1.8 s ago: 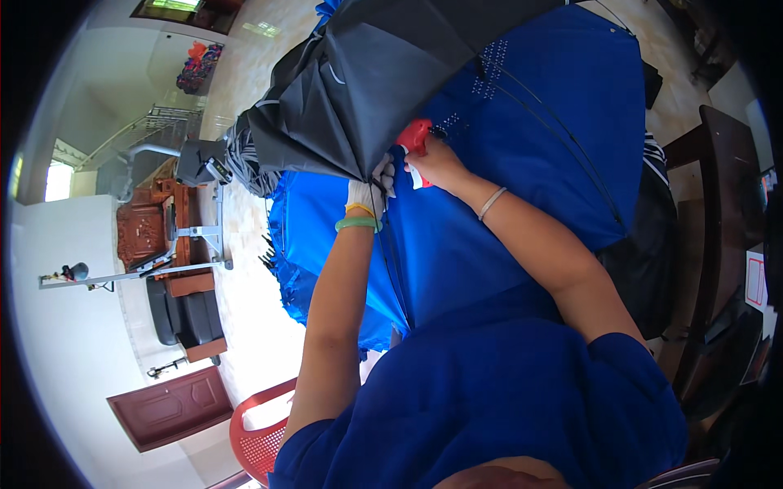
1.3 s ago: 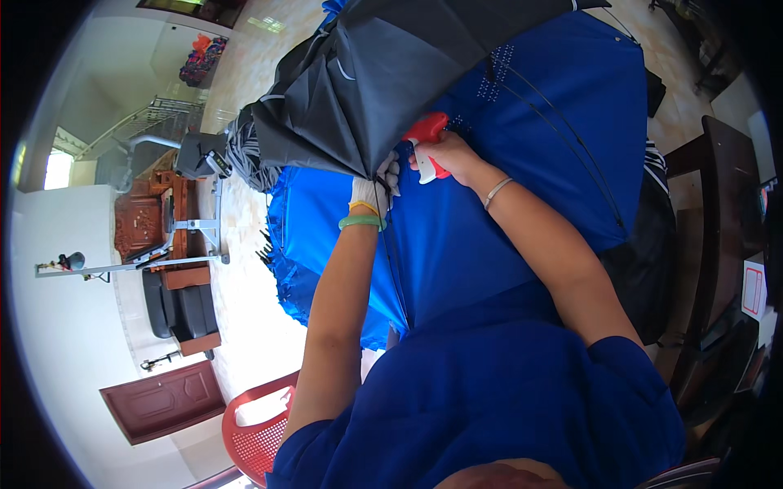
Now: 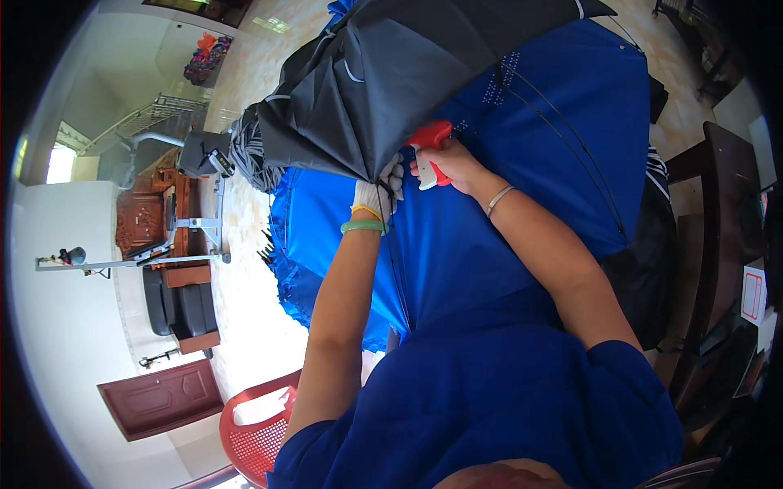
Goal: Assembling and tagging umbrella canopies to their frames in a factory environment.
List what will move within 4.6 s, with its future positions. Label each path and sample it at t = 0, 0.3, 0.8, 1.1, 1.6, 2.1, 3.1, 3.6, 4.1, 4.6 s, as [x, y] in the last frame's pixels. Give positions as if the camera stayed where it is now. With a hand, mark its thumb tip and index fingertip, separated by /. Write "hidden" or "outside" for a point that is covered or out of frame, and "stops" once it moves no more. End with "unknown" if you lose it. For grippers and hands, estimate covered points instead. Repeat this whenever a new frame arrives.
red and white tagging gun: [431, 145] [427, 141] [423, 109] [419, 124] [438, 202] [434, 211] [698, 174] [517, 268] [527, 249] [522, 256]
blue and black double-canopy umbrella: [483, 147] [481, 146] [453, 163] [445, 190] [437, 154] [436, 153] [425, 136] [451, 128] [423, 105] [420, 113]
left hand: [395, 152]/[400, 162] [397, 147]/[401, 154] [325, 167]/[343, 162] [370, 211]/[374, 209] [400, 219]/[390, 227] [397, 225]/[390, 230] [331, 225]/[323, 202] [369, 92]/[342, 20] [232, 50]/[227, 52] [334, 93]/[352, 97]
right hand: [417, 151]/[413, 145] [411, 155]/[408, 150] [408, 111]/[400, 107] [411, 143]/[402, 138] [434, 223]/[432, 209] [426, 233]/[421, 220] [694, 159]/[665, 139] [502, 287]/[487, 267] [506, 275]/[487, 244] [506, 278]/[490, 251]

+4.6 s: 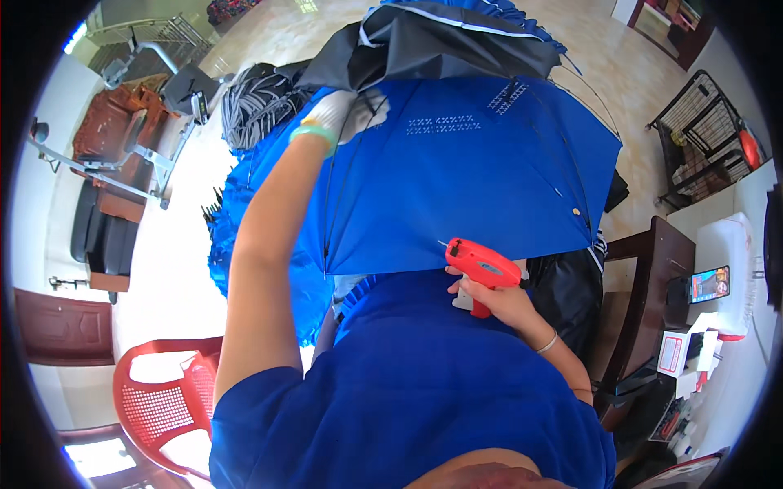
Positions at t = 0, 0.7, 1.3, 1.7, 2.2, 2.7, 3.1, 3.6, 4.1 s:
red and white tagging gun: [481, 269] [446, 140] [411, 154] [421, 156] [421, 155] [420, 156] [438, 132] [433, 167] [416, 215]
blue and black double-canopy umbrella: [440, 134] [435, 172] [455, 173] [457, 172] [458, 169] [461, 170] [440, 181] [430, 159] [433, 168]
left hand: [372, 86]/[383, 97] [393, 149]/[393, 155] [383, 159]/[381, 166] [387, 157]/[384, 164] [390, 155]/[388, 164] [399, 154]/[398, 162] [370, 124]/[381, 130] [372, 202]/[361, 204] [380, 217]/[370, 220]
right hand: [464, 282]/[454, 259] [438, 133]/[428, 136] [401, 160]/[405, 152] [409, 156]/[408, 150] [410, 156]/[409, 150] [404, 160]/[401, 157] [434, 125]/[418, 120] [427, 173]/[415, 163] [406, 227]/[404, 213]

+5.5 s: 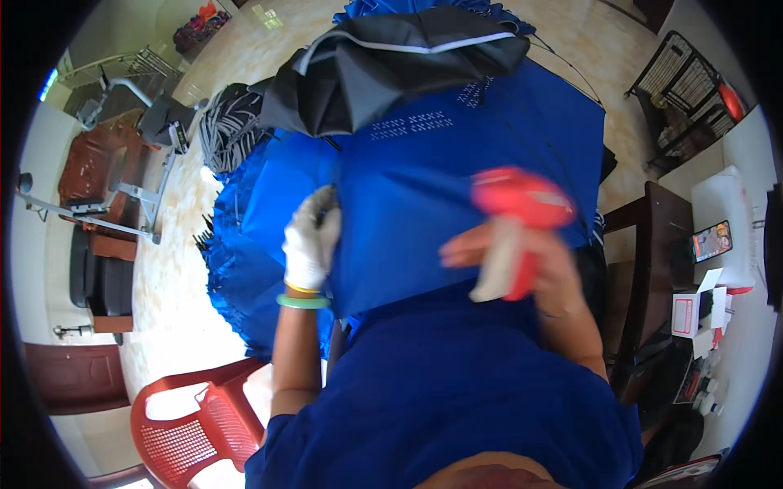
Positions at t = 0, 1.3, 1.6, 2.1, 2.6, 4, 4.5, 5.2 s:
red and white tagging gun: [519, 220] [499, 233] [491, 236] [500, 235] [467, 126] [415, 137] stops
blue and black double-canopy umbrella: [422, 141] [432, 131] [430, 134] [428, 145] [416, 156] [433, 138] [435, 131] [436, 130]
left hand: [335, 210]/[326, 193] [307, 34]/[270, 11] [286, 152]/[275, 151] [365, 92]/[380, 105] [370, 120]/[370, 126] [379, 141]/[379, 142] [382, 136]/[384, 145] [387, 144]/[386, 138]
right hand: [519, 218]/[472, 237] [477, 247]/[465, 217] [470, 247]/[459, 214] [473, 266]/[456, 253] [446, 127]/[439, 147] [403, 139]/[400, 137] [407, 141]/[405, 138] [407, 146]/[404, 141]

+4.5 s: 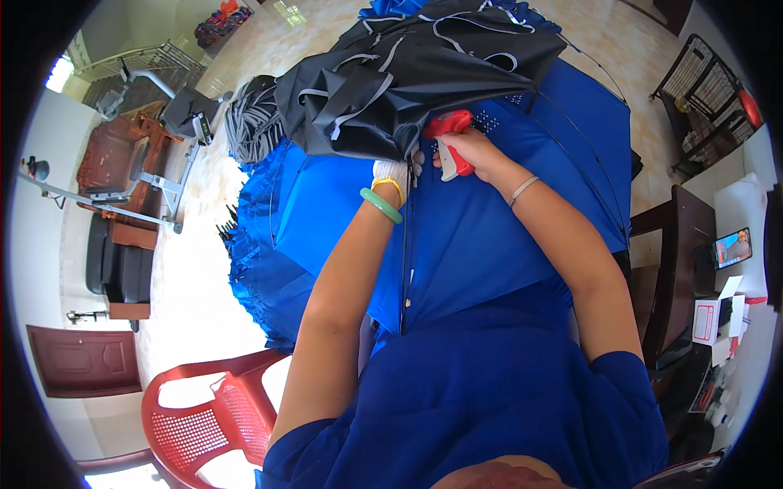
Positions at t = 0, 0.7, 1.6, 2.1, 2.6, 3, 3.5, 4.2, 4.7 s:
red and white tagging gun: [450, 136] [449, 138] [452, 136] [455, 117] [443, 198] [441, 204] [446, 203] [443, 207] [590, 178]
blue and black double-canopy umbrella: [465, 128] [466, 128] [466, 134] [448, 148] [441, 142] [446, 145] [444, 145] [442, 150] [472, 121]
left hand: [413, 131]/[415, 141] [418, 140]/[417, 134] [424, 130]/[425, 146] [377, 138]/[388, 148] [406, 205]/[394, 209] [406, 210]/[395, 212] [406, 211]/[400, 214] [410, 216]/[402, 217] [377, 177]/[370, 161]
right hand: [438, 138]/[436, 135] [438, 142]/[435, 137] [438, 143]/[433, 139] [445, 119]/[434, 114] [437, 213]/[429, 202] [435, 220]/[431, 209] [436, 213]/[430, 208] [433, 217]/[429, 213] [586, 198]/[577, 184]

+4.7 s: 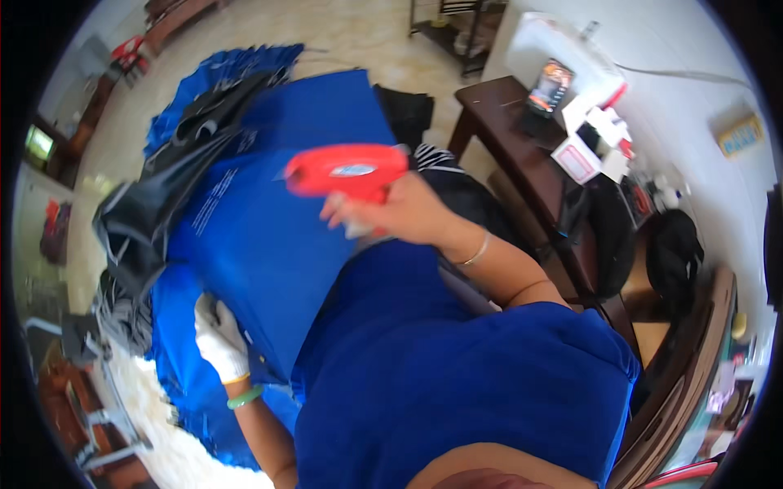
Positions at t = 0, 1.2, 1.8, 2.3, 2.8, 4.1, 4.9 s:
red and white tagging gun: [349, 178] [496, 124] stops
blue and black double-canopy umbrella: [251, 202] [257, 179] [248, 195] [226, 216] [204, 242] [171, 288] [167, 278]
left hand: [217, 302]/[205, 293] [218, 295]/[207, 289] [215, 299]/[206, 293] [230, 296]/[218, 289] [239, 289]/[227, 283] [279, 333]/[257, 308] [230, 299]/[211, 286]
right hand: [351, 200]/[342, 193] [530, 120]/[541, 95] [582, 297]/[576, 301] outside outside [205, 314]/[194, 309] [233, 320]/[211, 317]

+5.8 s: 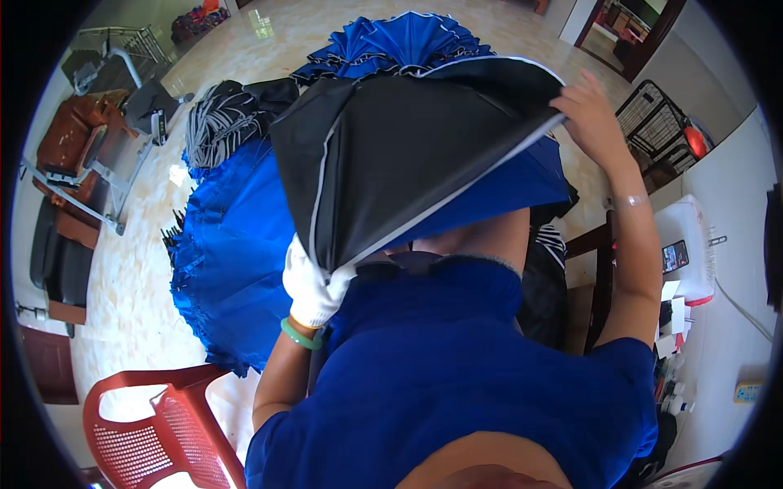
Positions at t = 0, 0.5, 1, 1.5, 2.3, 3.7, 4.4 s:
blue and black double-canopy umbrella: [416, 159] [430, 156] [392, 144] [383, 140] [396, 164] [359, 144] [358, 145]
left hand: [358, 270]/[327, 233] [320, 258]/[294, 238] [387, 240]/[398, 224] [370, 200]/[367, 195] [319, 264]/[312, 242] [367, 209]/[362, 202] [371, 209]/[362, 200]
right hand: [566, 117]/[557, 117] [443, 246]/[413, 237] [391, 234]/[383, 238] [399, 215]/[384, 201] [508, 133]/[509, 127] [379, 214]/[366, 207] [383, 223]/[366, 211]

